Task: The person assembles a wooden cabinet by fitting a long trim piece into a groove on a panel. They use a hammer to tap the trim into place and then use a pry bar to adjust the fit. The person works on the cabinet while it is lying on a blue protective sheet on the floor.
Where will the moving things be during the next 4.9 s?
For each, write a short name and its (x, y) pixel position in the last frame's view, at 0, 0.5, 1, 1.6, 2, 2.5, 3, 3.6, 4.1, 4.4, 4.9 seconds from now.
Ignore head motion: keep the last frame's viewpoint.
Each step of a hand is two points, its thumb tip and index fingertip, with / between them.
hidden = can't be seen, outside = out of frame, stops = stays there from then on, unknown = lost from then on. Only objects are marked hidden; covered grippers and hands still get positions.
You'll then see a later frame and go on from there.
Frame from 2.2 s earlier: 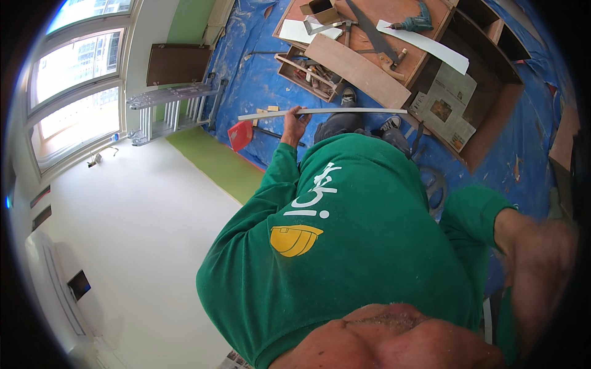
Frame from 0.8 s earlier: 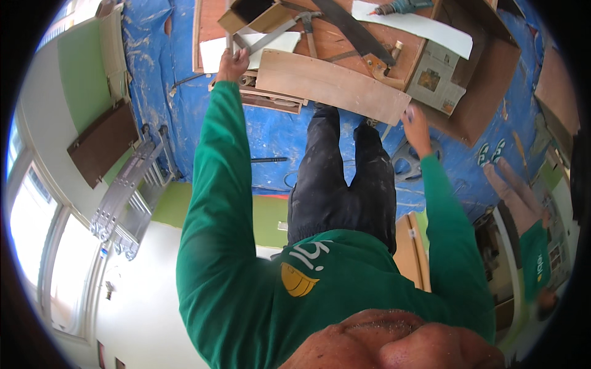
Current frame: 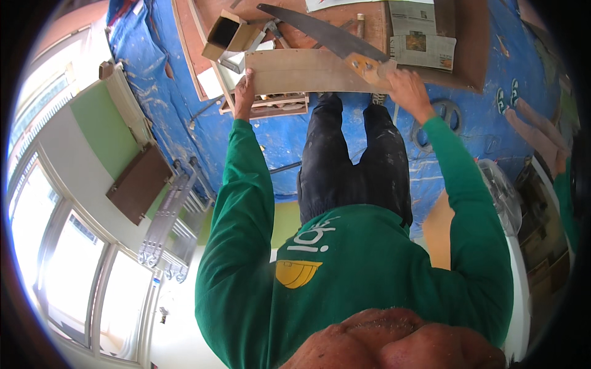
rectangular plywood board: (314, 71) (347, 67) (410, 102) (437, 117) (418, 160) (438, 145) (493, 137) (524, 157) (524, 135) (513, 117) (505, 109)
hand saw with wooden handle: (331, 39) (472, 154) (415, 194) (446, 209) (458, 213) (479, 235) (504, 241) (523, 248) (536, 238) (537, 239) (538, 244)
left hand: (251, 69)/(255, 74) (285, 59)/(284, 51) (386, 84)/(374, 64) (443, 116)/(442, 99) (391, 188)/(412, 187) (433, 162)/(447, 158) (517, 151)/(521, 136) (548, 158)/(553, 139) (543, 129)/(542, 109) (529, 107)/(528, 89) (521, 99)/(522, 83)
right hand: (392, 87)/(393, 81) (417, 195)/(421, 194) (381, 213)/(380, 213) (400, 223)/(399, 221) (411, 225)/(410, 223) (427, 238)/(426, 236) (466, 245)/(459, 249) (494, 247)/(494, 241) (504, 236)/(503, 229) stops

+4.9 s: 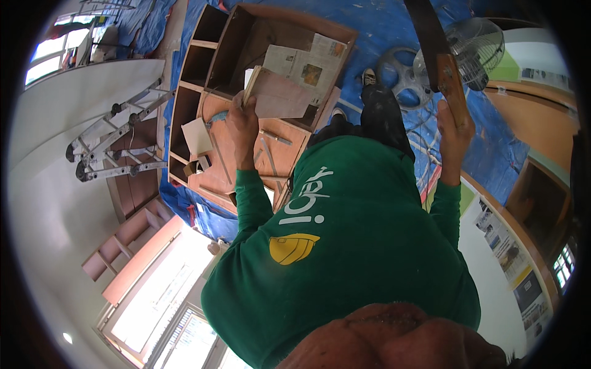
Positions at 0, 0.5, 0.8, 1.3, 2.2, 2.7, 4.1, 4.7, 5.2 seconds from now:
rectangular plywood board: (280, 95) (292, 89) (294, 85) (290, 70) outside outside (314, 16) (323, 28) (336, 31)
hand saw with wooden handle: (432, 42) (421, 21) (424, 1) outside outside outside outside outside outside
left hand: (253, 98)/(245, 93) (265, 91)/(258, 87) (267, 90)/(258, 85) (268, 71)/(258, 67) outside outside (290, 3)/(285, 2) (290, 9)/(288, 9) (303, 13)/(302, 10)
right hand: (442, 101)/(442, 99) (436, 78)/(438, 71) (437, 46)/(438, 47) (429, 36)/(430, 43) outside outside outside outside outside/(369, 1)

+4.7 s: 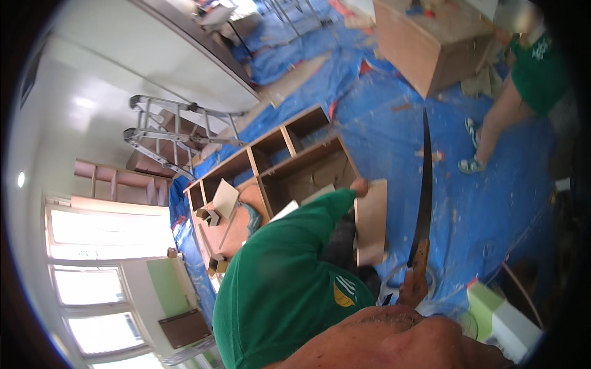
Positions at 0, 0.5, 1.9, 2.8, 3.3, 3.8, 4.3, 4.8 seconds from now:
rectangular plywood board: (371, 221) (382, 223) (381, 234) (378, 233) (382, 228) (381, 217) stops
hand saw with wooden handle: (425, 210) (404, 215) (392, 217) (387, 192) (388, 178) (389, 176) (393, 197) (391, 177)
left hand: (365, 184)/(365, 181) (375, 185)/(377, 180) (387, 191)/(385, 190) (379, 189)/(377, 182) (377, 189)/(373, 188) (375, 188)/(375, 185) (372, 188)/(370, 188) (377, 189)/(371, 192)
right hand: (409, 271)/(410, 267) (396, 256)/(398, 269) (394, 243)/(394, 256) (386, 202)/(391, 210) (392, 191)/(397, 193) (393, 191)/(399, 192) (395, 219)/(402, 217) (392, 187)/(397, 187)

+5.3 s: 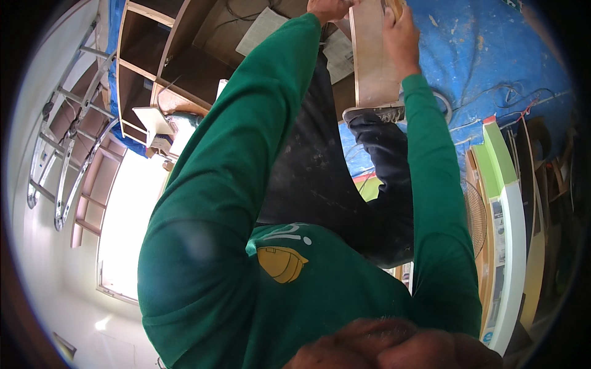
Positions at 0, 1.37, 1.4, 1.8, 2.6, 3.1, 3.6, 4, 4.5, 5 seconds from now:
hand saw with wooden handle: (390, 5) (391, 4) (390, 6) (384, 14) (388, 6) (391, 8) (390, 33) (402, 81) (389, 38) (394, 19)
left hand: (354, 6)/(340, 9) (352, 5)/(339, 8) (349, 6)/(336, 8) (347, 8)/(338, 9) (354, 4)/(354, 5) (355, 8)/(362, 2) (349, 8)/(356, 1) (344, 7)/(348, 3) (344, 5)/(349, 2) (351, 4)/(355, 0)
right hand: (392, 16)/(400, 15) (391, 15)/(401, 19) (393, 28)/(403, 30) (406, 74)/(416, 74) (392, 31)/(404, 33) (392, 34)/(404, 38) (402, 83)/(413, 80) (410, 148)/(422, 140) (402, 89)/(413, 91) (396, 45)/(408, 50)

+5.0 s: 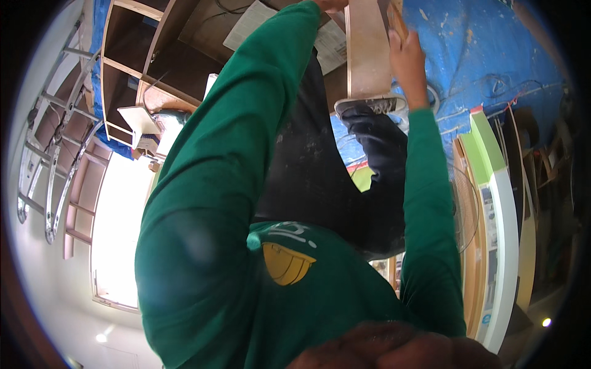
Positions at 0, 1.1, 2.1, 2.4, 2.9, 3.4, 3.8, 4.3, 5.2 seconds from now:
hand saw with wooden handle: (391, 11) outside (391, 32) (381, 22) (384, 6) (387, 9) (398, 68) (401, 83) (394, 24)
right hand: (393, 37)/(404, 42) (390, 22)/(401, 27) (400, 86)/(409, 83) (394, 67)/(407, 66) (389, 35)/(402, 38) (385, 32)/(397, 36) (404, 119)/(413, 115) (409, 147)/(419, 142) (395, 52)/(405, 55)

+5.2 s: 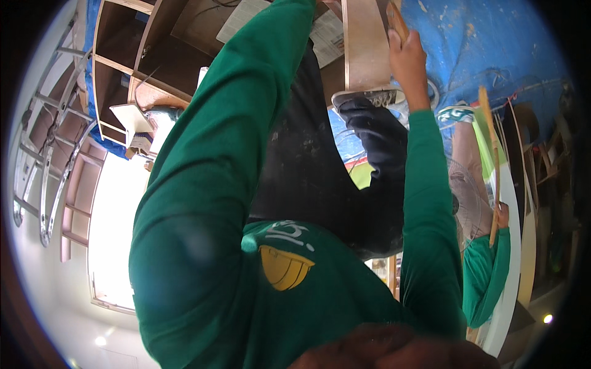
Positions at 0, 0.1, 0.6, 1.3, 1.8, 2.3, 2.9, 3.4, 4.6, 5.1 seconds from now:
hand saw with wooden handle: (392, 11) (389, 35) (384, 6) (393, 57) (377, 8) (388, 8) (380, 6) (388, 7) (376, 11) (388, 2)
right hand: (394, 40)/(405, 43) (404, 86)/(414, 85) (395, 41)/(407, 44) (404, 111)/(414, 107) (388, 42)/(399, 46) (388, 33)/(400, 38) (389, 42)/(400, 46) (381, 25)/(392, 29) (384, 48)/(393, 49) (395, 5)/(399, 2)

